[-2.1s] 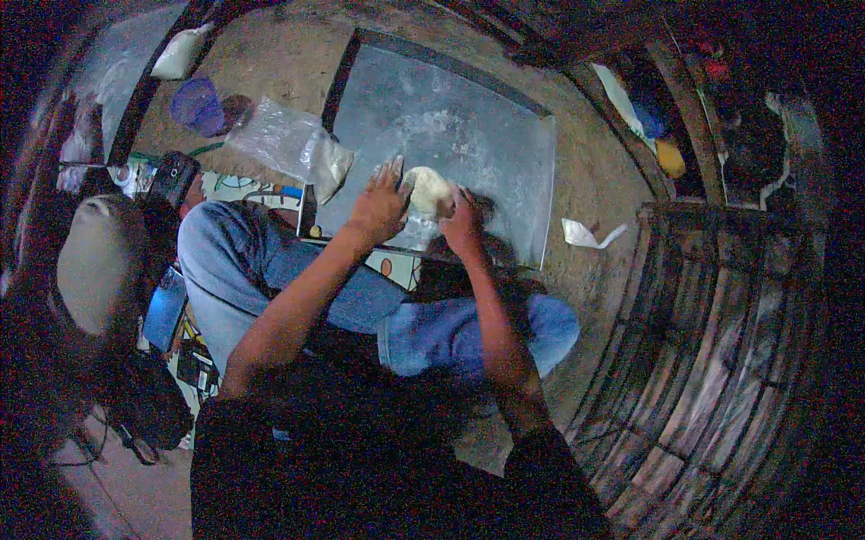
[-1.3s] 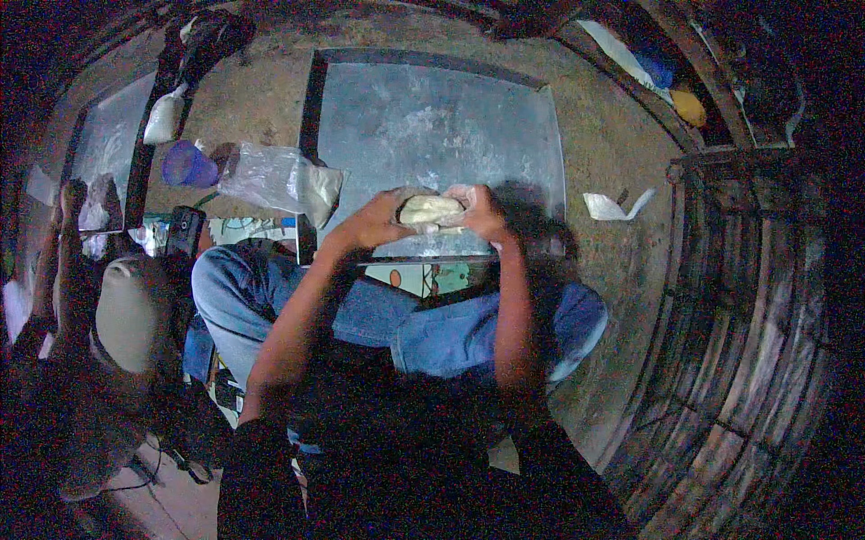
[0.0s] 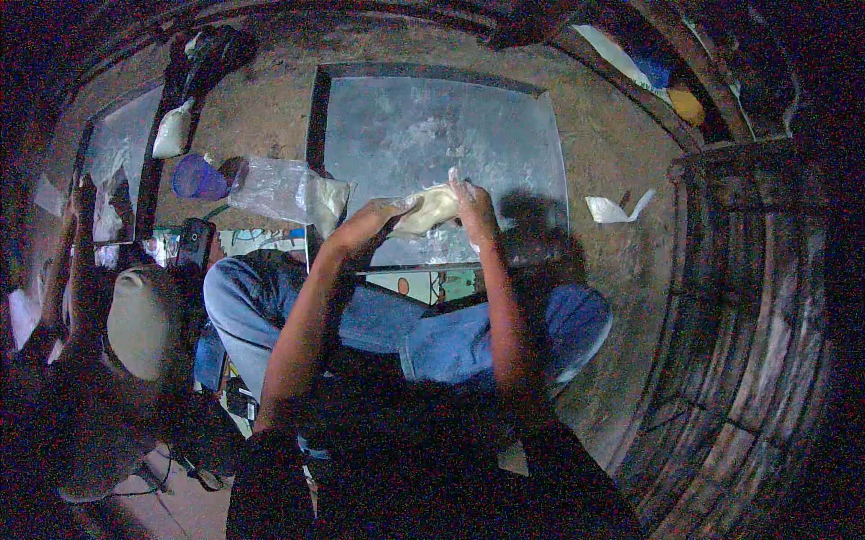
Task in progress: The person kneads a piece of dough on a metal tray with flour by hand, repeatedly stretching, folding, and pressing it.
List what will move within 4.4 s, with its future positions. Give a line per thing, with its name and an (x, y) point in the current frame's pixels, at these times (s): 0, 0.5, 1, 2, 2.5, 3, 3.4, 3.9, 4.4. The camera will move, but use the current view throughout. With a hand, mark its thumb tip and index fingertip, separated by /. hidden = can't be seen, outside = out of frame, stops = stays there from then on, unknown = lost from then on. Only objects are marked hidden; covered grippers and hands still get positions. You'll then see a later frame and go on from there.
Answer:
left hand: (416, 211)/(416, 213) (420, 206)/(424, 209) (416, 211)/(420, 198) (419, 219)/(416, 200) (409, 191)/(416, 194) (406, 189)/(411, 198) (398, 188)/(401, 195) (415, 210)/(405, 195) (416, 199)/(414, 189)
right hand: (445, 185)/(449, 193) (451, 181)/(447, 186) (440, 190)/(450, 184) (437, 186)/(439, 184) (431, 194)/(434, 185) (434, 200)/(436, 189) (422, 197)/(438, 208) (439, 186)/(442, 171) (433, 201)/(436, 193)

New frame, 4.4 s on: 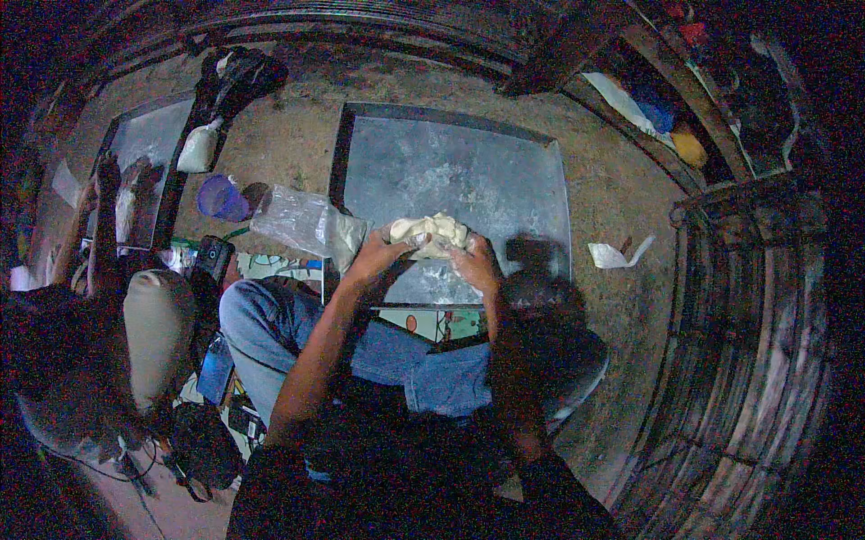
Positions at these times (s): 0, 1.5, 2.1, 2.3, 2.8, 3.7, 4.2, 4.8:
pale lump of dough: (430, 235) (427, 250) (462, 233) (443, 226) (441, 232) (435, 237) (443, 236) (435, 230)
left hand: (425, 242)/(423, 231) (429, 246)/(427, 235) (404, 248)/(407, 229) (408, 256)/(410, 242) (403, 264)/(409, 243) (412, 267)/(415, 240) (419, 274)/(416, 243) (416, 265)/(414, 248)
right hand: (439, 243)/(442, 234) (433, 247)/(439, 229) (459, 229)/(466, 217) (419, 258)/(443, 210) (427, 275)/(424, 241) (411, 216)/(419, 227) (410, 219)/(417, 224) (439, 241)/(431, 227)

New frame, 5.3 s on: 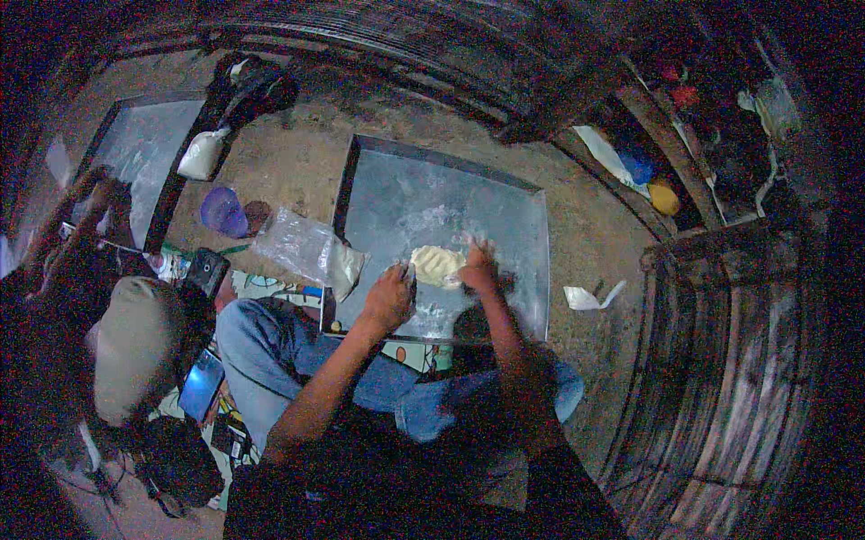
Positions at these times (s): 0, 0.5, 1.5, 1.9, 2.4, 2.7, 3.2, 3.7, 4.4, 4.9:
pale lump of dough: (439, 267) (425, 262) (457, 265) (448, 271) (447, 278) (432, 261) (415, 275) (417, 278) (407, 282) (402, 288)
left hand: (397, 293)/(397, 275) (399, 295)/(402, 268) (394, 298)/(392, 276) (375, 289)/(374, 267) (409, 322)/(413, 292) (402, 322)/(407, 286) (398, 313)/(408, 278) (382, 279)/(391, 253) (401, 270)/(396, 255) (411, 271)/(404, 273)
right hand: (443, 274)/(454, 237) (440, 267)/(452, 252) (474, 258)/(468, 245) (470, 260)/(466, 246) (465, 266)/(459, 253) (443, 273)/(443, 258) (428, 297)/(443, 278) (423, 294)/(442, 280) (413, 294)/(418, 271) (414, 266)/(422, 282)

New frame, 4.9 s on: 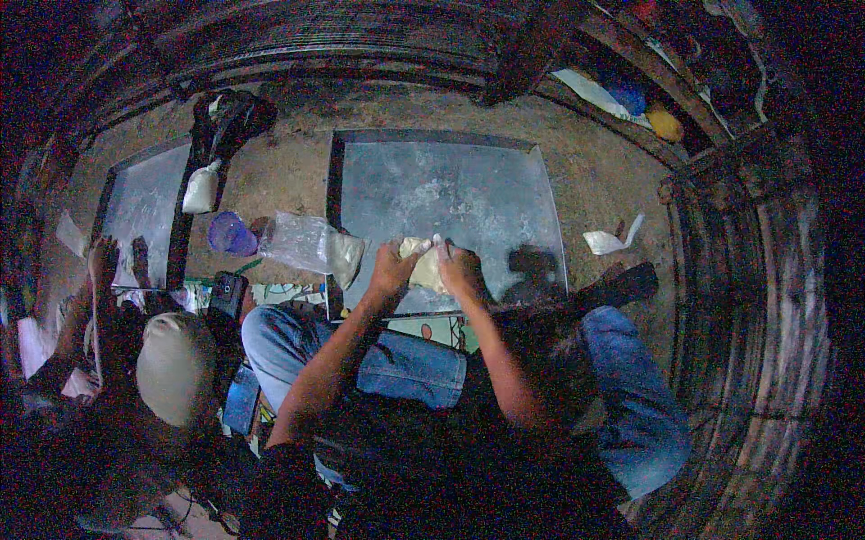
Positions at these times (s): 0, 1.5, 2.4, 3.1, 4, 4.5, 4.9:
left hand: (427, 245)/(423, 249) (426, 251)/(426, 241) (433, 270)/(432, 251) (424, 252)/(435, 245) (436, 274)/(436, 263) (443, 292)/(446, 267) (450, 282)/(442, 236)
right hand: (433, 241)/(446, 256) (437, 246)/(437, 223) (446, 243)/(451, 244) (467, 253)/(453, 247) (431, 237)/(442, 223) (427, 238)/(446, 239) (445, 231)/(444, 238)

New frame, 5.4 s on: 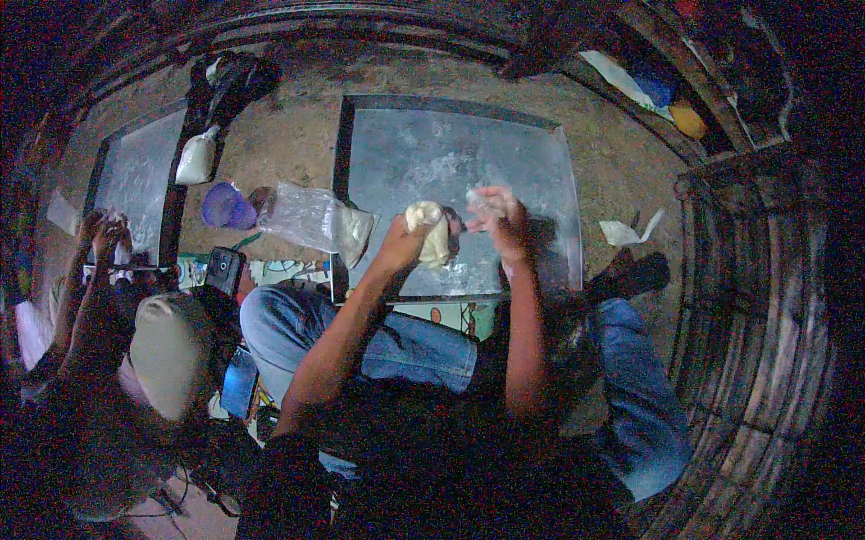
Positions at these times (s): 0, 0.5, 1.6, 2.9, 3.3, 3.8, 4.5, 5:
pale lump of dough: (431, 232) (438, 245) (453, 227) (452, 230) (449, 241) stops
left hand: (437, 214)/(446, 218) (425, 213)/(438, 215) (432, 220)/(433, 220) (431, 229)/(435, 220) (430, 255)/(442, 224) (433, 249)/(440, 228) (439, 258)/(456, 224) (435, 271)/(436, 249)
right hand: (462, 199)/(470, 193) (428, 250)/(427, 227) (453, 237)/(462, 211) (448, 246)/(460, 215) (459, 253)/(453, 230) (467, 245)/(460, 233) (468, 270)/(462, 254) (461, 236)/(462, 215)

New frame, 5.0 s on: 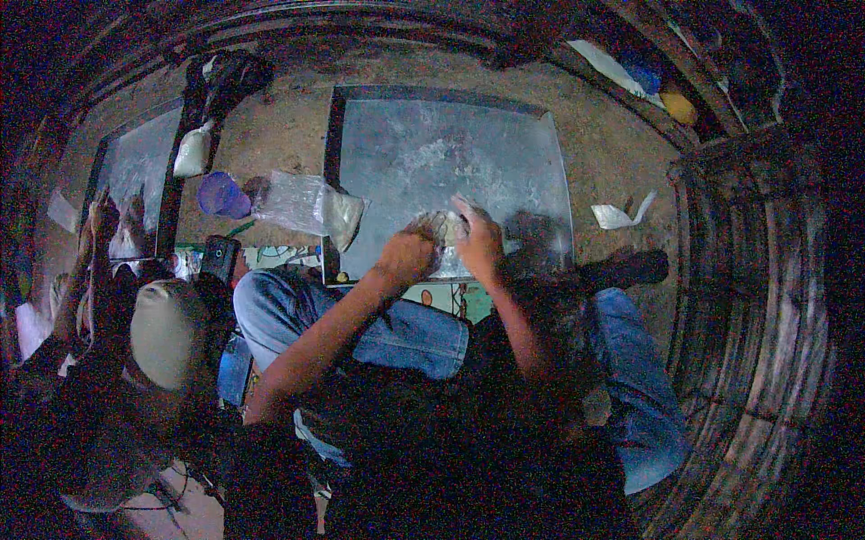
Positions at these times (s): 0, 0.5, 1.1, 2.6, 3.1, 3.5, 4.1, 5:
pale lump of dough: (443, 229) (429, 233) (438, 227) (437, 203) (438, 231) (448, 254) (441, 192) (445, 243)
left hand: (429, 256)/(431, 234) (418, 232)/(427, 210) (404, 242)/(398, 198) (408, 232)/(403, 195) (405, 237)/(397, 194) (411, 243)/(404, 194) (409, 237)/(400, 200) (403, 229)/(400, 197)
right hand: (455, 220)/(455, 199) (430, 209)/(450, 181) (418, 197)/(440, 168) (426, 154)/(444, 132) (417, 202)/(436, 178) (439, 267)/(456, 235) (429, 135)/(445, 121) (428, 251)/(442, 214)

